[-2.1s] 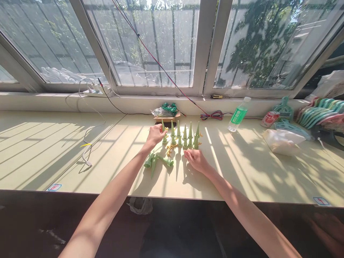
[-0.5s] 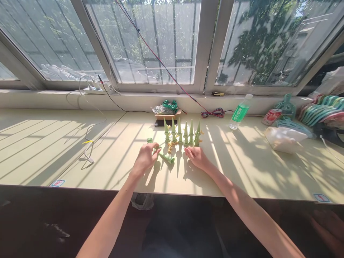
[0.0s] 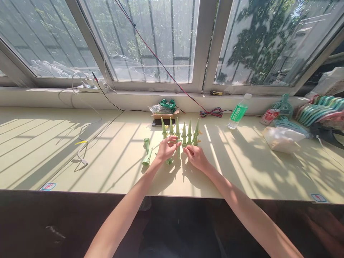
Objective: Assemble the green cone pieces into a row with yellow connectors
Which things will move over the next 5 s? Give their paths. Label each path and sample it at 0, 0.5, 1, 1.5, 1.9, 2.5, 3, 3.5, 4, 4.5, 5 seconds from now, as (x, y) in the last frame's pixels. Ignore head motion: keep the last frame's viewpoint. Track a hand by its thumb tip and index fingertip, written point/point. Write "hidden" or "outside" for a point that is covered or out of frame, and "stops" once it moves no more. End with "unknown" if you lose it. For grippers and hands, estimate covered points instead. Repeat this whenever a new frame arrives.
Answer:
green cone piece: (176, 145) (177, 148) (177, 148) (176, 147) (171, 148) (173, 148) (179, 150) (183, 153) (181, 152) (178, 146) (178, 147)
left hand: (182, 142)/(179, 141) (184, 146)/(184, 144) (183, 145)/(183, 142) (180, 141)/(179, 138) (173, 135)/(172, 132) (176, 136)/(175, 135) (184, 144)/(182, 142) (186, 146)/(184, 143) (185, 143)/(184, 145) (181, 140)/(179, 141) (181, 141)/(179, 141)
right hand: (185, 148)/(188, 156) (186, 152)/(185, 153) (183, 154)/(183, 157) (188, 150)/(185, 151) (179, 152)/(175, 150) (178, 156)/(175, 158) (186, 149)/(187, 148) (186, 148)/(191, 148) (188, 146)/(189, 146) (187, 149)/(187, 151) (195, 155)/(195, 156)

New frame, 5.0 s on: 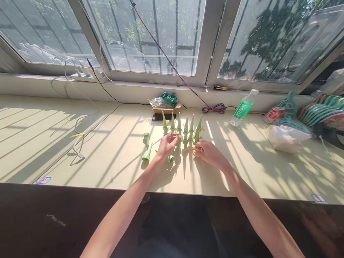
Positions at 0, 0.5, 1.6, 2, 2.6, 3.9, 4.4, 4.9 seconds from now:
right hand: (195, 151)/(195, 152) (196, 152)/(196, 154) (187, 141)/(186, 145) (187, 142)/(184, 143) (187, 143)/(185, 144) (186, 143)/(186, 145) (186, 142)/(188, 147) (184, 146)/(184, 144)

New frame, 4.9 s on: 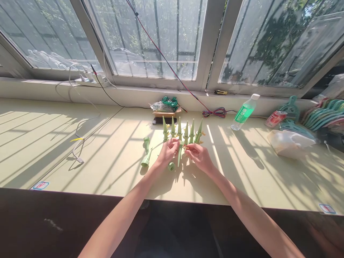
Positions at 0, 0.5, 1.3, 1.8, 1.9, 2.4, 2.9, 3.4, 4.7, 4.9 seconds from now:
left hand: (183, 141)/(180, 145) (186, 145)/(183, 147) (184, 141)/(182, 145) (186, 147)/(183, 146) (186, 148)/(184, 146) (187, 146)/(185, 146) (186, 144)/(184, 146) (187, 149)/(186, 147) stops
right hand: (186, 151)/(185, 149) (187, 147)/(189, 156) (188, 149)/(187, 148) (188, 149)/(188, 156) stops

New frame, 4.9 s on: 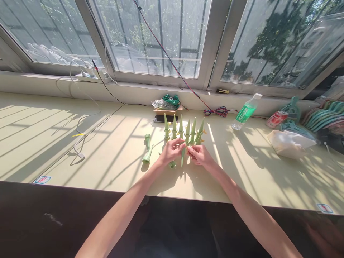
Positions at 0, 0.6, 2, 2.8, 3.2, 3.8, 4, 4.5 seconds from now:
left hand: (188, 145)/(185, 146) (184, 147)/(183, 147) (179, 142)/(178, 144) (180, 146)/(178, 144) (180, 143)/(179, 143) (182, 143)/(180, 144) (183, 144)/(181, 145) (184, 145)/(183, 146)
right hand: (186, 147)/(190, 155) (193, 145)/(197, 154) (190, 150)/(187, 150) (191, 148)/(189, 150) (192, 146)/(192, 148) (191, 147)/(191, 149) (189, 148)/(189, 149) (189, 148)/(188, 150)

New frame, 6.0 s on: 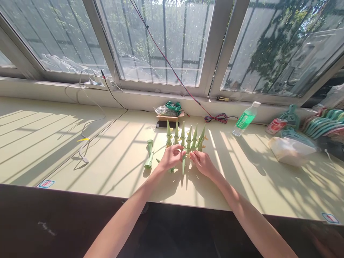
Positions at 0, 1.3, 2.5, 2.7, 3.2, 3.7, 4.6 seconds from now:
green cone piece: (184, 161) (184, 161) (184, 154) (185, 153) (185, 155) (188, 157) hidden
left hand: (187, 152)/(185, 151) (188, 152)/(185, 151) (188, 158)/(188, 151) (189, 159)/(188, 151) (189, 160)/(190, 152) (186, 157)/(192, 149) (185, 152)/(184, 152)
right hand: (191, 153)/(194, 161) (191, 154)/(192, 158) (191, 154)/(194, 161) (191, 152)/(195, 162) (190, 150)/(197, 160) (192, 149)/(200, 158) (197, 145)/(201, 158)

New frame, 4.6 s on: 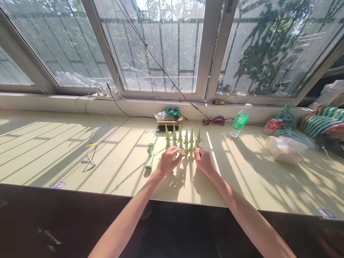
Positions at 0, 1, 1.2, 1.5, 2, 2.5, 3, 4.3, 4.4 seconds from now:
left hand: (182, 154)/(182, 154) (165, 144)/(163, 147) (165, 145)/(163, 147) (164, 148)/(163, 147) (170, 151)/(170, 152) (171, 150)/(170, 153) (184, 156)/(186, 158) (185, 147)/(182, 150) (185, 147)/(183, 152)
right hand: (194, 147)/(198, 159) (192, 150)/(196, 161) (192, 150)/(196, 161) (192, 150)/(195, 160) (192, 150)/(194, 160) (191, 150)/(194, 161) (187, 155)/(185, 156) (190, 151)/(190, 155) (190, 151)/(190, 154)

